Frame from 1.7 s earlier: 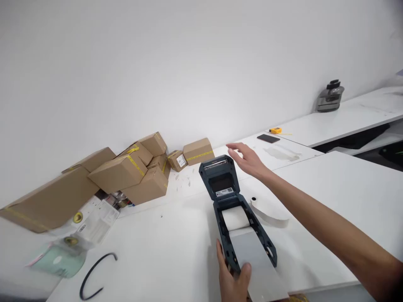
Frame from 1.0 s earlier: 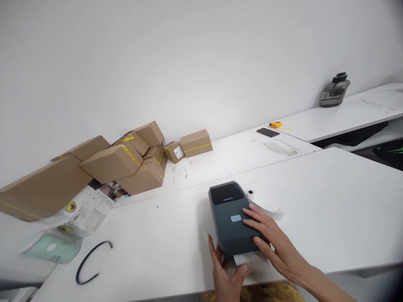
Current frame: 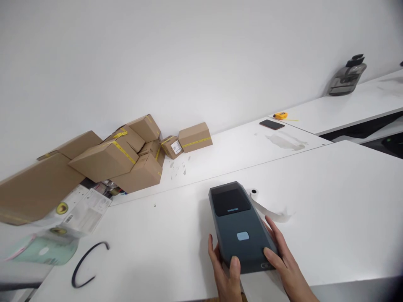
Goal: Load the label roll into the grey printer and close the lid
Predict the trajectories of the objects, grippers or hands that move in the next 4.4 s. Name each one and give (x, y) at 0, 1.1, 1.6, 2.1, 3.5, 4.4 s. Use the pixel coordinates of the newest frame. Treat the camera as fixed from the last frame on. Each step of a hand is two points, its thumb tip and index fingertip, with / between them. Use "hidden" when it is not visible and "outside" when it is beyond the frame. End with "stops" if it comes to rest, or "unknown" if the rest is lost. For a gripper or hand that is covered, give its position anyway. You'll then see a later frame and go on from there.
dark grey label printer: (240, 227) (238, 229) (239, 229) (241, 239) (234, 217) (237, 214)
large white label roll: (233, 215) (233, 215) (233, 215) (233, 215) (230, 214) (282, 187)
left hand: (226, 251)/(209, 237) (234, 285)/(230, 262) (228, 275)/(216, 243) (199, 223)/(195, 207) (213, 207)/(208, 199) (214, 206)/(208, 199)
right hand: (266, 243)/(267, 218) (248, 253)/(241, 239) (273, 253)/(264, 224) (245, 186)/(229, 172) (239, 228)/(224, 206) (284, 195)/(270, 175)

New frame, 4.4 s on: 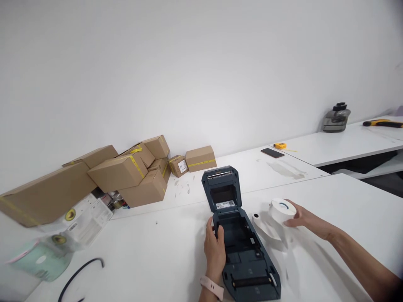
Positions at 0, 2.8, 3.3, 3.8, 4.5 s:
large white label roll: (282, 211) (269, 215) stops
small white paper roll: (257, 220) (231, 228) (232, 228) (233, 228) (236, 241)
left hand: (218, 225)/(212, 218) (223, 229)/(218, 217) (223, 230)/(219, 218) (217, 229)/(221, 226) outside
right hand: (284, 219)/(271, 200) (231, 236)/(227, 229) (229, 232)/(225, 224) (233, 237)/(232, 232) (239, 246)/(235, 242)

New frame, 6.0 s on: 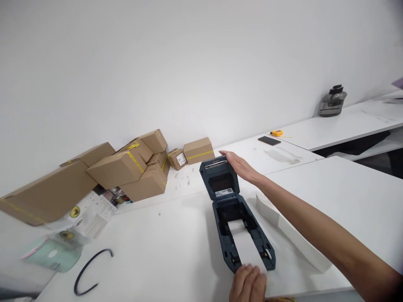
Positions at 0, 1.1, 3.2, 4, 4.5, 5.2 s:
dark grey label printer: (237, 224) (241, 232) (240, 227) stops
right hand: (227, 153)/(220, 153) (259, 243)/(263, 223) (263, 257)/(254, 230) (224, 152)/(219, 154) (232, 208)/(231, 214) (240, 226)/(234, 225)

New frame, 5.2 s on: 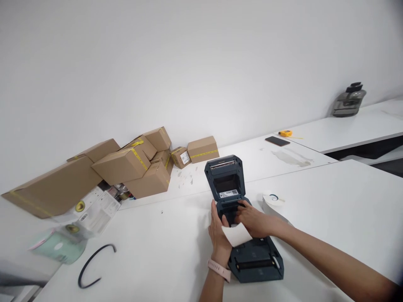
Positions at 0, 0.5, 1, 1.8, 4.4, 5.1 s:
small white paper roll: (239, 225) (266, 224) (297, 223) stops

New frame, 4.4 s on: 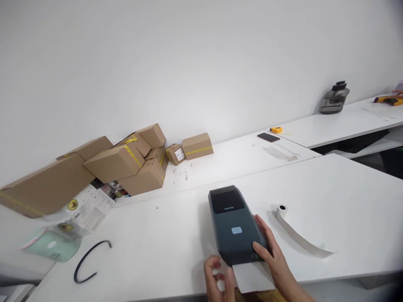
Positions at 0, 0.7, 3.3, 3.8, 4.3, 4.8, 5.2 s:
right hand: (255, 237)/(256, 216) (257, 238)/(259, 216) (242, 245)/(236, 231) (265, 240)/(260, 217) (264, 233)/(254, 209) (226, 158)/(223, 154) (232, 157)/(232, 151)

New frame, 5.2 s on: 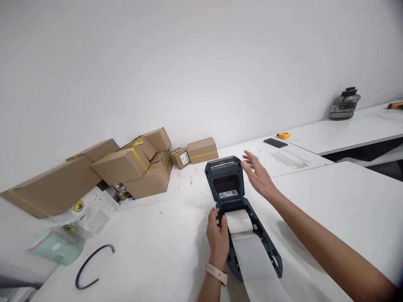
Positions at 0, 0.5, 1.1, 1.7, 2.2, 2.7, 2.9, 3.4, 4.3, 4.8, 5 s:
large white label roll: (239, 221) (235, 219) (259, 207) stops
small white paper roll: (294, 222) (294, 222) (294, 222) (294, 222) (295, 223) (302, 213) (250, 225) (239, 230) stops
left hand: (223, 215)/(219, 208) (221, 214)/(218, 205) (220, 214)/(223, 209) (221, 214)/(224, 209) (221, 213)/(223, 209) (221, 214)/(224, 211) (222, 215)/(224, 211) (228, 217)/(228, 208) (257, 280)/(270, 280) (261, 284)/(271, 281) (263, 289)/(273, 285)
right hand: (242, 163)/(241, 156) (236, 231)/(226, 213) (271, 222)/(247, 200) (265, 214)/(251, 196) (302, 224)/(285, 211) (300, 211)/(283, 204) (253, 230)/(249, 219) (240, 233)/(243, 230) (239, 231)/(236, 226) (238, 162)/(233, 154) (238, 149)/(232, 146)

